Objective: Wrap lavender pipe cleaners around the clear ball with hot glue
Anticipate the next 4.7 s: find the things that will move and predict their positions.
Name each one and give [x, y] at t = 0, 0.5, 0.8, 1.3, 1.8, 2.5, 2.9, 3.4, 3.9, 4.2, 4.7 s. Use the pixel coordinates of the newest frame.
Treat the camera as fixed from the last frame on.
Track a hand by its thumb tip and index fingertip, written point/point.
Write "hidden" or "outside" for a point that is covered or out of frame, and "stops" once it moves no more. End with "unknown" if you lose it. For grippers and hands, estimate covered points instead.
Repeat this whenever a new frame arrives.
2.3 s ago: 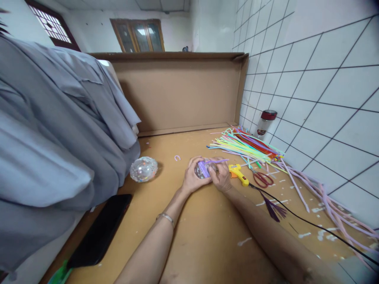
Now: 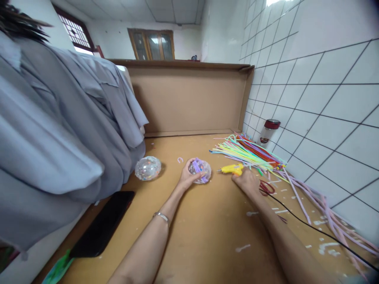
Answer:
yellow hot glue gun: [233, 169] [226, 155] [220, 152] stops
left hand: [205, 173]/[197, 160] [209, 177]/[202, 162] [209, 176]/[202, 161] [209, 176]/[202, 162] stops
right hand: [235, 174]/[242, 172] [229, 160]/[232, 157] [224, 157]/[226, 155] stops

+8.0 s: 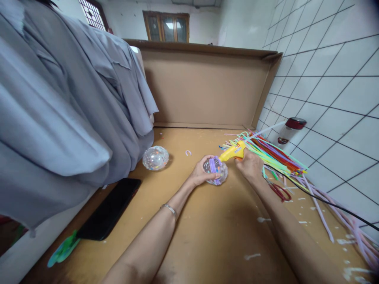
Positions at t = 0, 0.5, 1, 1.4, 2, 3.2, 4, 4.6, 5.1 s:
yellow hot glue gun: [234, 151] [235, 151] [235, 151] [234, 152] [235, 151] [236, 165] [248, 173] stops
right hand: [237, 158]/[240, 156] [238, 158]/[242, 155] [238, 158]/[241, 156] [237, 158]/[240, 156] [237, 158]/[242, 156] [236, 163]/[243, 160] [222, 161]/[216, 162] [220, 165]/[218, 168] [220, 168]/[218, 172]

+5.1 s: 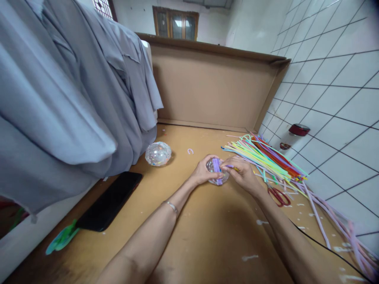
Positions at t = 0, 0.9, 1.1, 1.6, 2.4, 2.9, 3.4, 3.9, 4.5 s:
left hand: [223, 176]/[219, 160] [221, 176]/[219, 160] [221, 177]/[219, 160] [219, 175]/[219, 160] [223, 172]/[218, 159] [226, 186]/[221, 160] [224, 182]/[222, 162] stops

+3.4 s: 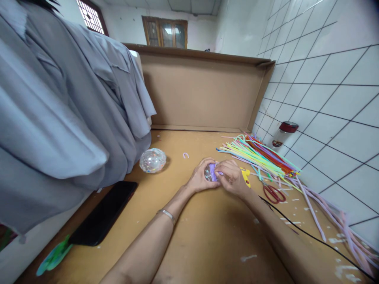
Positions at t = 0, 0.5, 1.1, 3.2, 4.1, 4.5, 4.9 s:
lavender pipe cleaner: [215, 171] [215, 171] [215, 173] [210, 167] [209, 164] stops
yellow hot glue gun: [245, 175] [245, 175] [245, 175] [245, 175] [245, 175] [245, 175] [236, 170]
left hand: [220, 184]/[216, 164] [219, 183]/[214, 162] [219, 183]/[217, 166] [217, 176]/[210, 161] [215, 174]/[209, 160] stops
right hand: [217, 174]/[215, 175] [217, 174]/[215, 176] [216, 174]/[216, 175] [257, 167]/[245, 176] [215, 164]/[209, 163] [217, 167]/[210, 168] [237, 161]/[238, 163]

